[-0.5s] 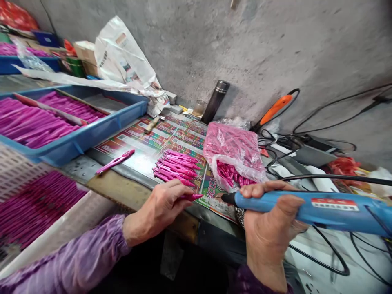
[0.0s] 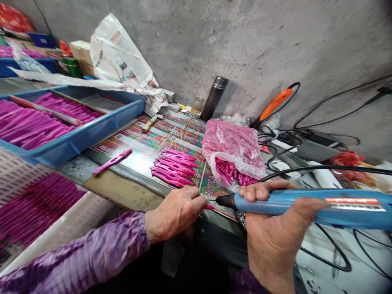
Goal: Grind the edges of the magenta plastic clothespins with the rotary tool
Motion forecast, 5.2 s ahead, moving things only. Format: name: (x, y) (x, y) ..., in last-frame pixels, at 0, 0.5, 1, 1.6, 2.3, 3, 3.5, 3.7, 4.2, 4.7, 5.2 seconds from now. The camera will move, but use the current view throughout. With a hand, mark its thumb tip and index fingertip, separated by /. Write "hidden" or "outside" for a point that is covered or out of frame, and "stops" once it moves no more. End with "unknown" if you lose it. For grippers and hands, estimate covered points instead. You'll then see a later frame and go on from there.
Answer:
blue rotary tool: (303, 204) (310, 208) (317, 213) (316, 219) (315, 220) (315, 220) (317, 224) (322, 227) (328, 237) (328, 244) (309, 257)
magenta plastic clothespin: (206, 206) (207, 204) (209, 205) (208, 206) (210, 208) (210, 208) (210, 209) (211, 209) (207, 212) (203, 218) (196, 223)
left hand: (201, 203)/(199, 209) (202, 202)/(200, 209) (202, 201)/(208, 201) (202, 201)/(201, 208) (204, 204)/(201, 210) (206, 206)/(203, 209) (204, 205)/(203, 210) (204, 206)/(203, 210) (198, 211)/(202, 213) (197, 219)/(199, 222) (192, 224)/(194, 224)
right hand: (341, 201)/(275, 189) (377, 217)/(283, 193) (386, 226)/(284, 196) outside/(290, 201) outside/(292, 204) outside/(294, 205) outside/(294, 207) outside/(297, 208) outside/(297, 214) unknown

